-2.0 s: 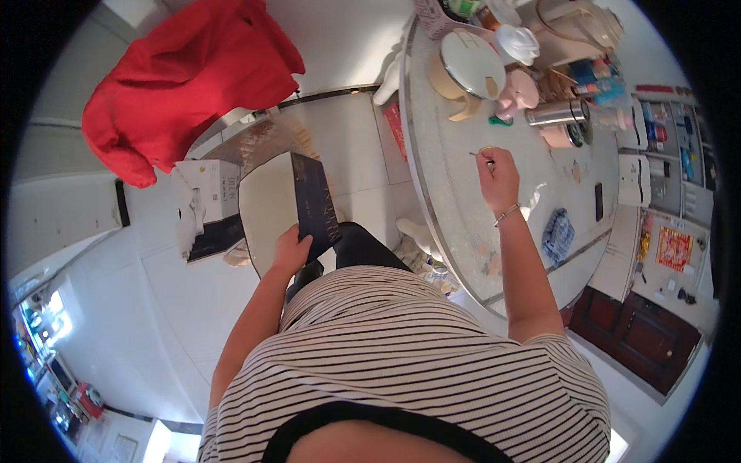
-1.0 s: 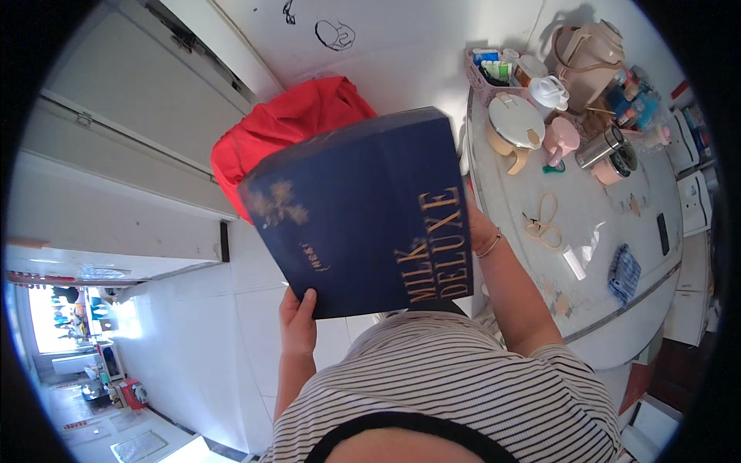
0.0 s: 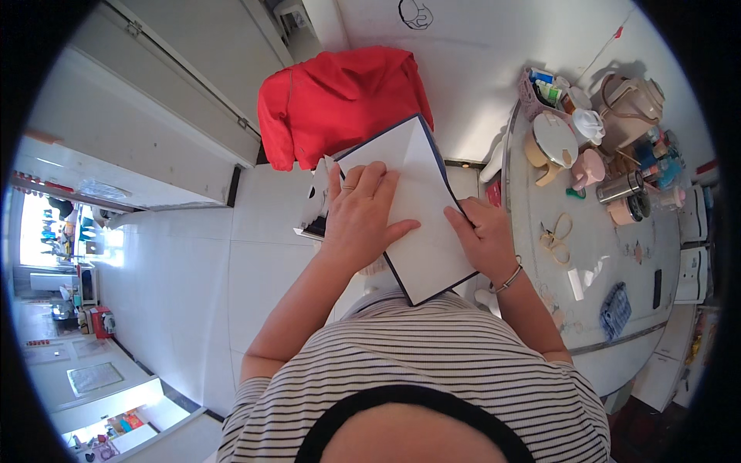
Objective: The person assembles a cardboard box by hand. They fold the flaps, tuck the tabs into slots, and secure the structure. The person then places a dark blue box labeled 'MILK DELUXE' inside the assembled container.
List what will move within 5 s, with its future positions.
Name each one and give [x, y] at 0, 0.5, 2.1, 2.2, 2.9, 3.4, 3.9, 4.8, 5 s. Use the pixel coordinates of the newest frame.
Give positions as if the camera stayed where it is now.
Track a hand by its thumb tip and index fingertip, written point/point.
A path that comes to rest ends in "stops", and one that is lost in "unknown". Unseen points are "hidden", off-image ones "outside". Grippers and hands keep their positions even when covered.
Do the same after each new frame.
dark blue MILK DELUXE paper bag: [408, 211] [396, 220] [418, 223] [418, 224] [406, 242] [396, 248] [380, 205] [360, 220] [358, 224]
left hand: [409, 220]/[393, 176] [399, 225]/[372, 190] [395, 213]/[386, 208] [395, 215]/[386, 210] [357, 276]/[381, 240] [362, 279]/[381, 258] [336, 251]/[345, 226] [312, 283]/[294, 226] [301, 299]/[294, 224]
right hand: [452, 211]/[458, 214] [436, 217]/[444, 220] [415, 195]/[418, 156] [414, 196]/[418, 157] [421, 229]/[419, 204] [414, 264]/[414, 215] [440, 232]/[439, 180] [448, 243]/[443, 225] [455, 250]/[448, 237]

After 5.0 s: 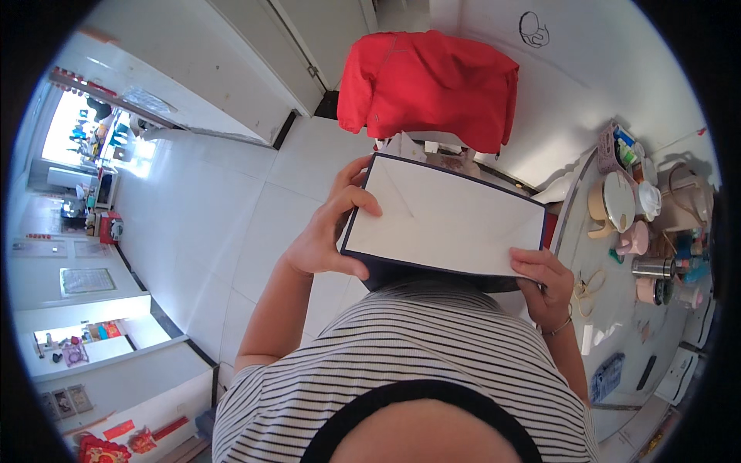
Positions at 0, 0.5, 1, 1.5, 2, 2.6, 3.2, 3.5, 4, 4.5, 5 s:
dark blue MILK DELUXE paper bag: [443, 222] [435, 239] [432, 264] [425, 264] [445, 265] [441, 264] [450, 270] [433, 266] [438, 220] [428, 243] [428, 243]
left hand: [363, 280]/[378, 199] [416, 245]/[398, 193] [413, 244]/[401, 223] [416, 268]/[395, 235] [436, 265]/[421, 242] [429, 265]/[434, 224] [401, 284]/[444, 264] [426, 289]/[436, 246] [353, 240]/[348, 213] [352, 273]/[351, 239] [349, 281]/[337, 229]
right hand: [518, 277]/[518, 263] [533, 272]/[528, 254] [449, 274]/[456, 190] [440, 295]/[450, 198] [461, 292]/[471, 207] [455, 318]/[447, 274] [469, 300]/[465, 248] [449, 278]/[450, 238] [503, 300]/[532, 207] [476, 289]/[478, 262] [481, 292]/[486, 265]

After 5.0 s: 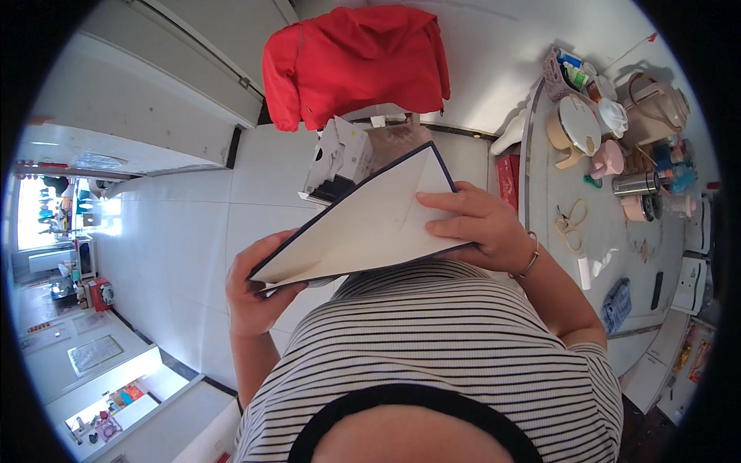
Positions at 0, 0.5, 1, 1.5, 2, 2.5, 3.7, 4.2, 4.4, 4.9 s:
dark blue MILK DELUXE paper bag: [368, 222] [357, 221] [348, 230] [363, 242] [374, 216] [385, 200] [423, 171] [415, 173] [414, 173] [416, 166]
left hand: [305, 282]/[272, 235] [277, 288]/[248, 252] [254, 302]/[230, 268] [295, 270]/[284, 245] [349, 225]/[322, 227] [346, 211]/[343, 192] [397, 186]/[399, 185] [386, 192]/[393, 197] [388, 193]/[392, 199] [404, 170]/[397, 159]
right hand: [441, 257]/[437, 228] [451, 234]/[441, 212] [428, 239]/[436, 170] [414, 227]/[426, 215] [388, 191]/[395, 166] [400, 174]/[403, 136] [401, 181]/[402, 163] [392, 186]/[398, 170] stops

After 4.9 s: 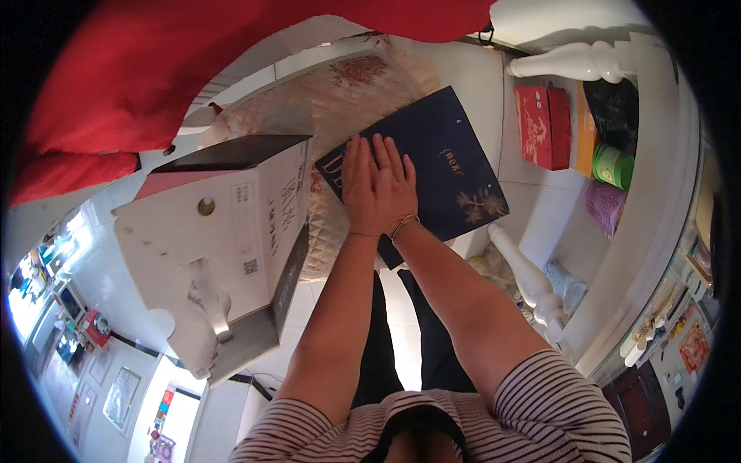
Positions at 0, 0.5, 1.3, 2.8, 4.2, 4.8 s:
dark blue MILK DELUXE paper bag: [417, 174] [410, 175] [394, 163] [423, 195] stops
white PURE MILK carton box: [222, 249] [222, 249] [222, 249] [242, 253] [270, 220] [257, 277]
brown cardboard insert with round hole: hidden hidden hidden [221, 225] [282, 154] [155, 320]
left hand: [387, 166]/[368, 136] [397, 175]/[368, 145] [405, 202]/[362, 172] [290, 280]/[270, 259] [256, 125]/[249, 123] [135, 328]/[145, 299]
right hand: [366, 179]/[367, 146] [413, 189]/[418, 157] [452, 132]/[459, 136] [304, 277]/[310, 264] [321, 267]/[329, 234] [313, 267]/[324, 236]

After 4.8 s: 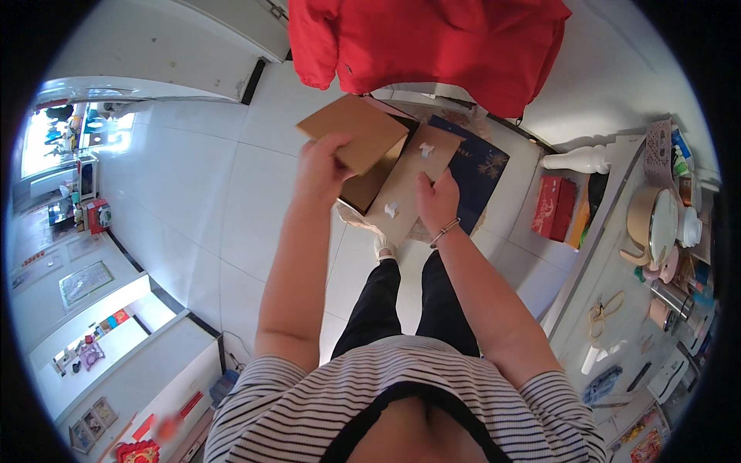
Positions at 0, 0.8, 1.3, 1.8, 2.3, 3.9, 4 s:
white PURE MILK carton box: [388, 168] [383, 161] [379, 154] [379, 154] [379, 154] [389, 164] [390, 164]
brown cardboard insert with round hole: [357, 137] [302, 176] [437, 235] [447, 214] [428, 181] [446, 130] [446, 130]
left hand: [342, 132]/[346, 130] [155, 267]/[189, 198] [318, 267]/[332, 248] [383, 276]/[390, 268] [400, 238]/[406, 242] [392, 162]/[384, 150] [392, 162]/[384, 149]
right hand: [420, 173]/[429, 165] [442, 177]/[485, 120] [562, 209]/[570, 179] [518, 187]/[508, 153] [438, 156]/[444, 131] [423, 167]/[419, 165] [423, 168]/[419, 166]

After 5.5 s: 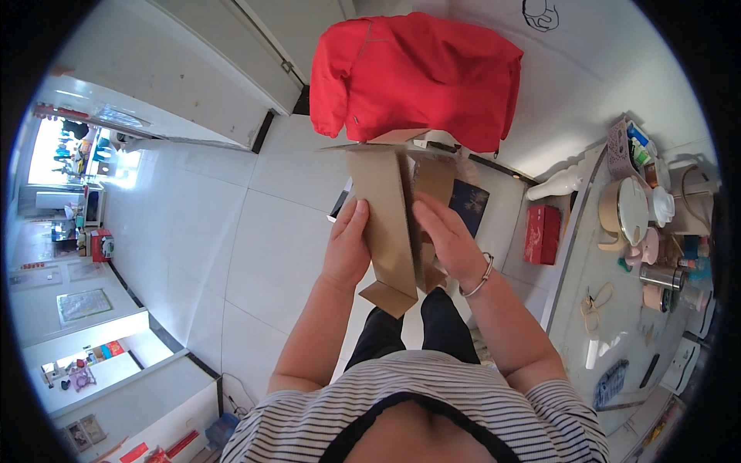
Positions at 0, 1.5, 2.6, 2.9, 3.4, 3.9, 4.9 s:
white PURE MILK carton box: [343, 201] [343, 201] [343, 201] [343, 201] [343, 201] [396, 195] [346, 197]
brown cardboard insert with flaps: [384, 226] [447, 217] [438, 220] stops
left hand: [361, 201]/[375, 187] [411, 248]/[409, 243] [405, 239]/[400, 251] [406, 243]/[388, 249] [377, 211]/[364, 191] [399, 227]/[390, 221] [221, 335]/[203, 309]
right hand: [415, 206]/[404, 199] [479, 215]/[472, 217] [454, 248]/[445, 259] [446, 251]/[455, 264] [455, 261]/[464, 266] [432, 260]/[431, 264] [481, 174]/[433, 164]

